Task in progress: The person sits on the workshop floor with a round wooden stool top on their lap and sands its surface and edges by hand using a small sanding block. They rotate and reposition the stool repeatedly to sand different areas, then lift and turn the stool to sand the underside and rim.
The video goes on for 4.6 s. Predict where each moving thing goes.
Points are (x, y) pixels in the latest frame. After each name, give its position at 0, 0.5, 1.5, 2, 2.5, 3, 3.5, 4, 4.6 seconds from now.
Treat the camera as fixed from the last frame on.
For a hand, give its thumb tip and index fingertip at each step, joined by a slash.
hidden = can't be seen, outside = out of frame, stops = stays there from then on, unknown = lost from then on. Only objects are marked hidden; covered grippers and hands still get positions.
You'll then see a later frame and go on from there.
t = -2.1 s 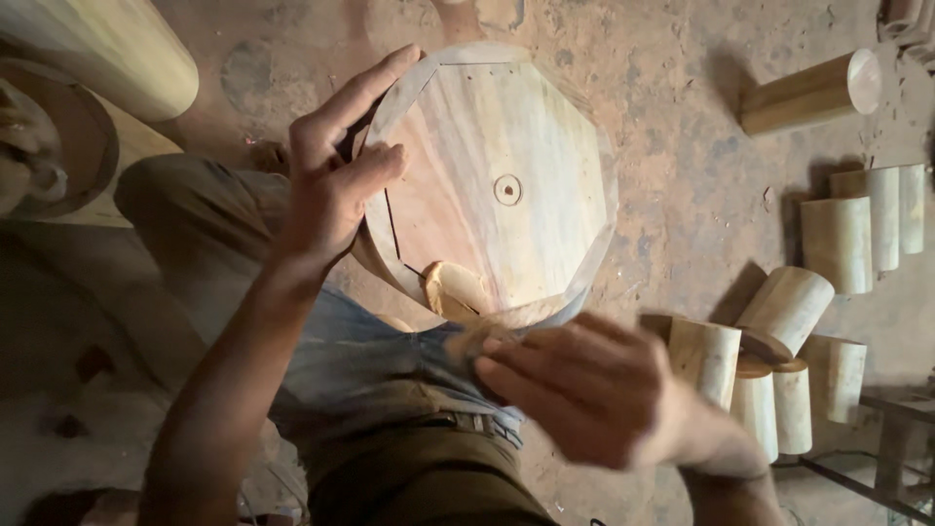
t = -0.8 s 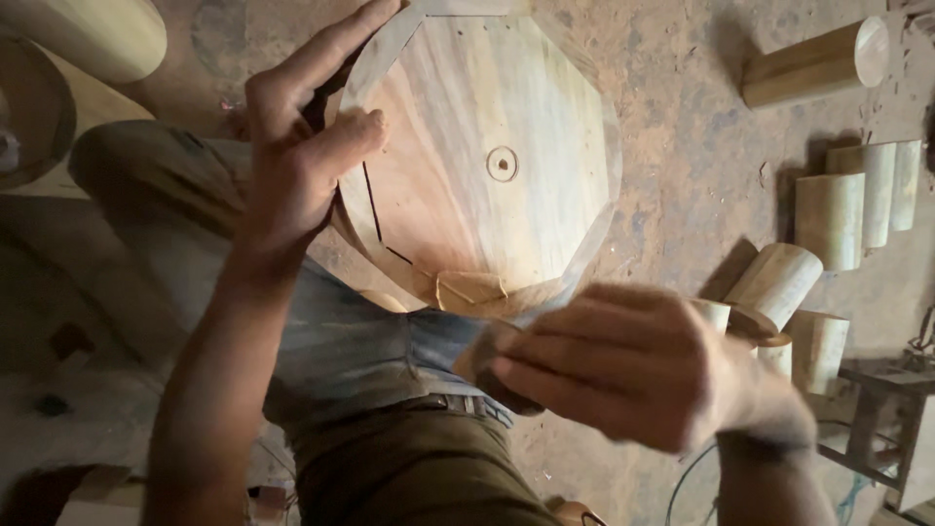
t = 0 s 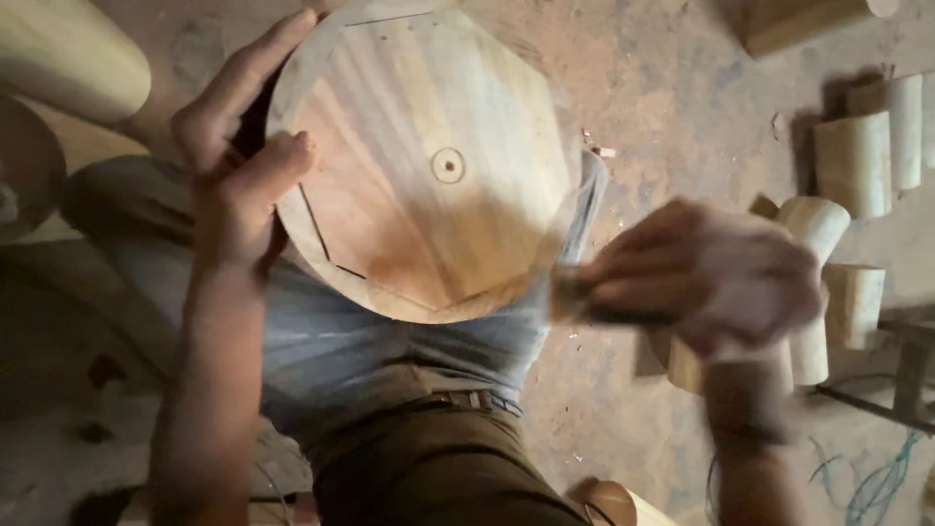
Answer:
wooden cylinder stool with pink-streaked top: (431, 164) (406, 150) (412, 170) (410, 167) (412, 165) (417, 164) (425, 164) stops
small flat dark scraper / sanding pad: (587, 297) (637, 116) (515, 303) (516, 316) (403, 332) (483, 302) (439, 378) (452, 296) (462, 322)
left hand: (294, 147)/(301, 16) (276, 160)/(284, 53) (298, 191)/(266, 57) (282, 194)/(274, 74) (288, 195)/(258, 75) (296, 184)/(269, 69) (305, 171)/(276, 59) (306, 177)/(286, 63) (302, 173)/(276, 54)
right hand: (623, 328)/(602, 307) (637, 137)/(606, 145) (526, 318)/(529, 307) (537, 347)/(527, 325) (422, 356)/(419, 346) (512, 319)/(509, 309) (449, 398)/(441, 385) (486, 306)/(480, 309) (460, 345)/(453, 339)

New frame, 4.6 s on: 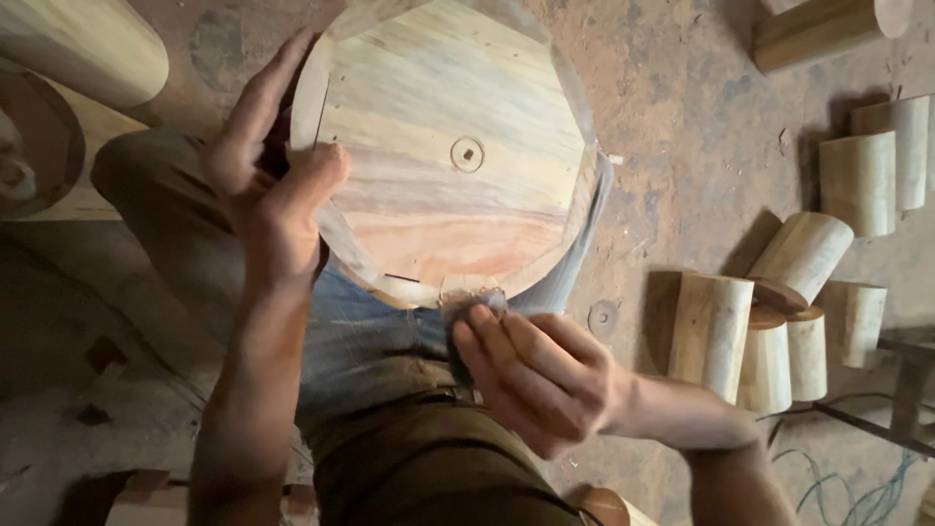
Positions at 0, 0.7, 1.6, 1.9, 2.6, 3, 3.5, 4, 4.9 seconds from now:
wooden cylinder stool with pink-streaked top: (446, 153) (446, 156) (404, 155) (398, 154) (406, 151) (412, 149) stops
small flat dark scraper / sanding pad: (472, 314) (477, 282) (636, 113) (601, 9) (529, 251) (475, 283) (476, 280) (499, 264) (513, 228)
left hand: (320, 157)/(300, 35) (318, 163)/(305, 36) (253, 110)/(300, 39) (273, 193)/(249, 74) (301, 167)/(246, 53) (308, 152)/(236, 31) (312, 151)/(243, 35) (308, 158)/(259, 31) (286, 161)/(258, 59)
right hand: (469, 338)/(463, 331) (526, 285)/(512, 293) (647, 135)/(619, 118) (633, 34)/(608, 23) (564, 280)/(562, 254) (493, 322)/(477, 301) (509, 341)/(490, 325) (576, 281)/(543, 294) (512, 219)/(512, 228)

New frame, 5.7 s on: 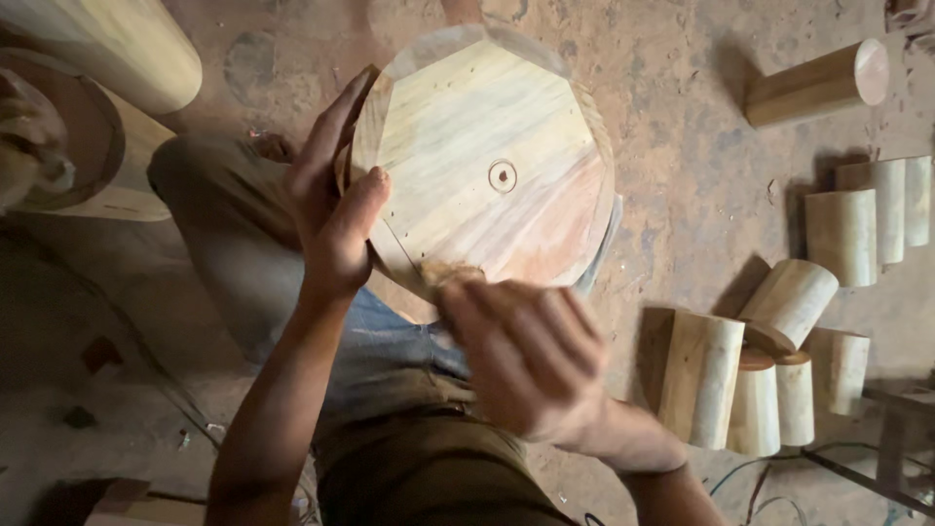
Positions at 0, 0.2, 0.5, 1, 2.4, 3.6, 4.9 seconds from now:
wooden cylinder stool with pink-streaked top: (482, 172) (475, 171) (499, 186) (508, 176) (461, 159) (463, 154) (489, 173)
small flat dark scraper / sanding pad: (450, 289) (468, 320) (439, 292) (538, 321) (404, 243) (364, 296) (425, 291)
left hand: (377, 178)/(361, 86) (375, 174)/(361, 85) (369, 173)/(359, 84) (359, 176)/(351, 92) (378, 157)/(388, 64) (337, 144)/(379, 90) (366, 168)/(369, 141)
right hand: (457, 308)/(461, 294) (465, 343)/(459, 334) (489, 322)/(468, 296) (560, 350)/(542, 328) (439, 246)/(415, 242) (378, 296)/(368, 278) (448, 307)/(441, 305)

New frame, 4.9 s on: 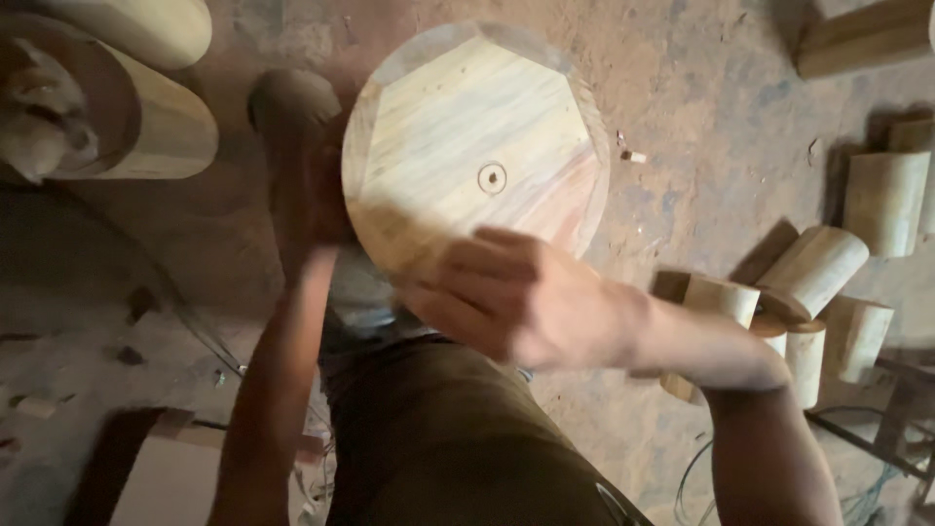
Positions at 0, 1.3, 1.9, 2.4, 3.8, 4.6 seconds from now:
small flat dark scraper / sanding pad: (409, 285) (506, 175) (527, 160) (460, 297) (418, 234) (483, 290)
left hand: (365, 147)/(369, 115) (324, 77)/(328, 68) (319, 74)/(323, 64) (317, 73)/(326, 65) (318, 73)/(325, 71) (321, 97)/(325, 107)
right hand: (431, 300)/(424, 299) (542, 204)/(519, 184) (538, 172)/(535, 166) (492, 276)/(474, 271) (454, 251)/(418, 226) (537, 287)/(518, 274)

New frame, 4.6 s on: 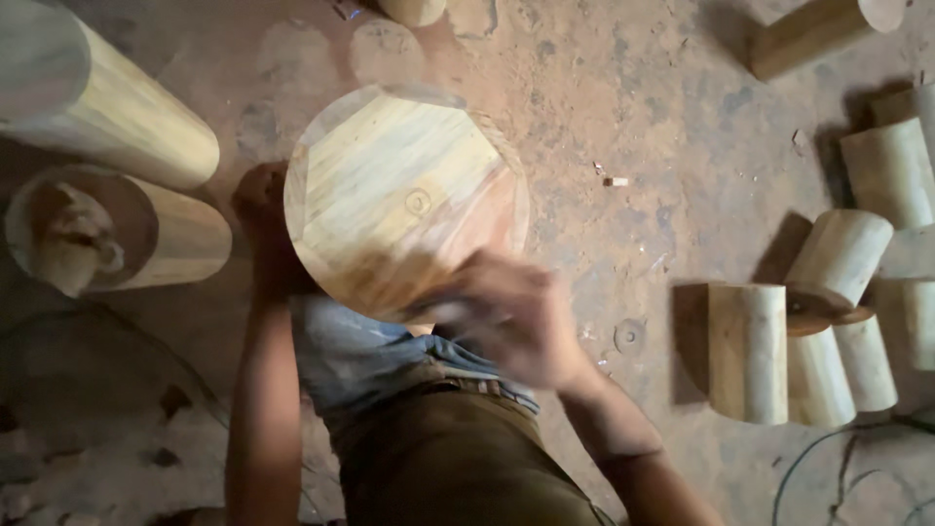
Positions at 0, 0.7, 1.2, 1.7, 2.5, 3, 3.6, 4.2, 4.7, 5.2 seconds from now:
wooden cylinder stool with pink-streaked top: (406, 205) (373, 138) (540, 37) (590, 121) (798, 194) stops
small flat dark scraper / sanding pad: (431, 307) (470, 49) outside (662, 85) (667, 163) (563, 173) (489, 179) (514, 83) (492, 57) (497, 57)
left hand: (291, 176)/(297, 185) (302, 85)/(318, 86) (509, 70)/(516, 79) (571, 114)/(579, 129) (672, 138)/(680, 164) (422, 106)/(431, 117) (332, 141)/(330, 147) (363, 124)/(352, 121) (366, 129)/(354, 136) (354, 137)/(338, 148)
right hand: (480, 295)/(462, 286) (517, 29)/(490, 40) outside (689, 79)/(667, 73) (690, 171)/(677, 162) (585, 187)/(568, 177) (500, 168)/(490, 153) (525, 67)/(509, 62) (502, 57)/(490, 55) (506, 59)/(496, 56)

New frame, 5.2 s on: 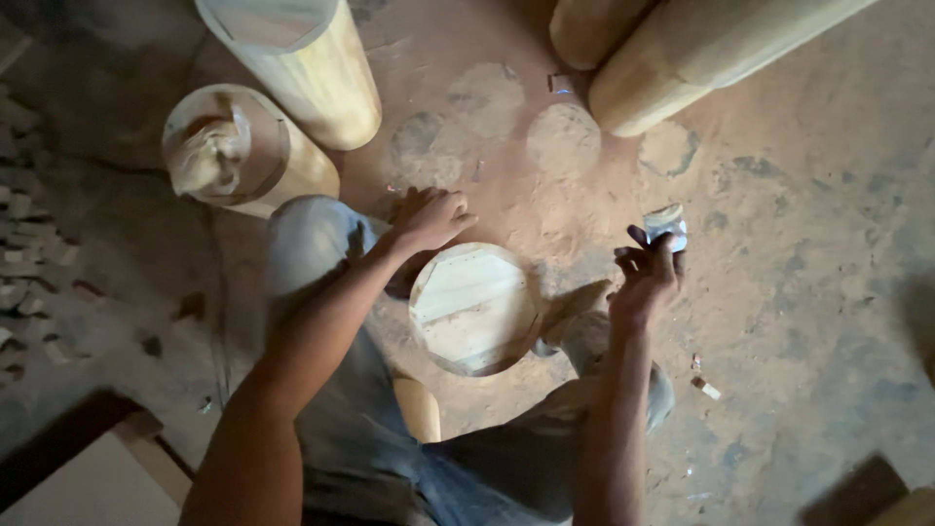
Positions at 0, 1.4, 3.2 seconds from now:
small flat dark scraper / sanding pad: (665, 229) (655, 236) (531, 95)
tall pale yellow wooden cylinder stool: (299, 56) (299, 56) (418, 102)
left hand: (480, 215)/(459, 214) (481, 232)/(464, 229) (414, 32)/(411, 29)
right hand: (674, 238)/(665, 227) (664, 249)/(651, 236) (545, 83)/(546, 81)

